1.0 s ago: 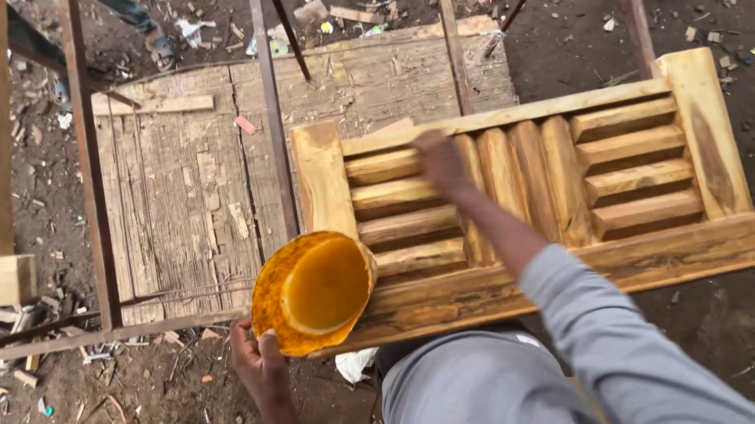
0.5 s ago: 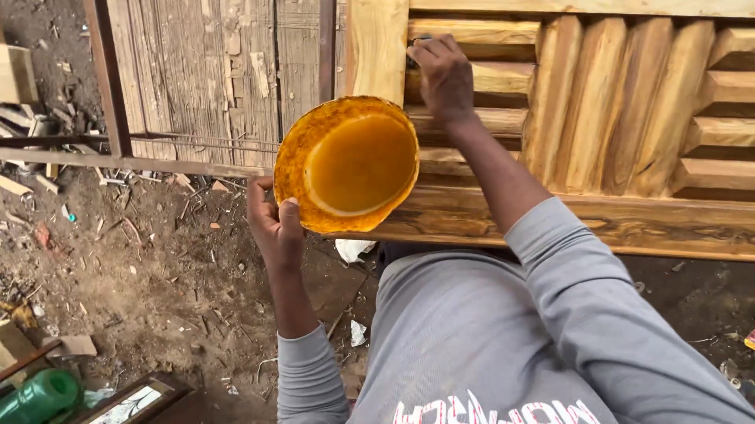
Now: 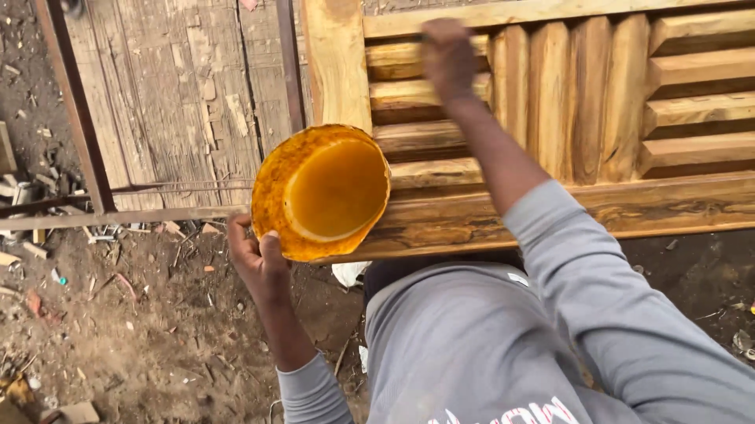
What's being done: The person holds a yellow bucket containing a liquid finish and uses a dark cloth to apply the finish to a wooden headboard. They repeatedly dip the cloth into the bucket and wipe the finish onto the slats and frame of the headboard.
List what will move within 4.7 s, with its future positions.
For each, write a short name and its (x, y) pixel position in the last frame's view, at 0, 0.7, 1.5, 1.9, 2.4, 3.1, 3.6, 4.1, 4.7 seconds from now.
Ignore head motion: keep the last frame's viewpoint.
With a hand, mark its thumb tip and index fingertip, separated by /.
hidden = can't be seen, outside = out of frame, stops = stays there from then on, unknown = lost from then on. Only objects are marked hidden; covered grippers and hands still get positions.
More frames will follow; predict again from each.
yellow bucket: (321, 193) (317, 195) (316, 188) (319, 195) (339, 191) (415, 131) (416, 123) (424, 118) (424, 118)
dark cloth: hidden hidden hidden (494, 93) (614, 154) (579, 119) (566, 119) (504, 129) (543, 107)
left hand: (270, 234)/(261, 219) (268, 236)/(257, 220) (266, 215)/(259, 205) (280, 212)/(263, 199) (283, 226)/(283, 203) (379, 182)/(335, 160) (383, 174)/(334, 168) (357, 248)/(311, 208) (381, 284)/(376, 275)
right hand: (412, 28)/(411, 28) (467, 33)/(461, 32) (463, 44)/(458, 38) (485, 97)/(495, 81) (634, 153)/(625, 139) (612, 104)/(587, 102) (572, 120)/(563, 101) (511, 130)/(508, 110) (551, 104)/(553, 88)

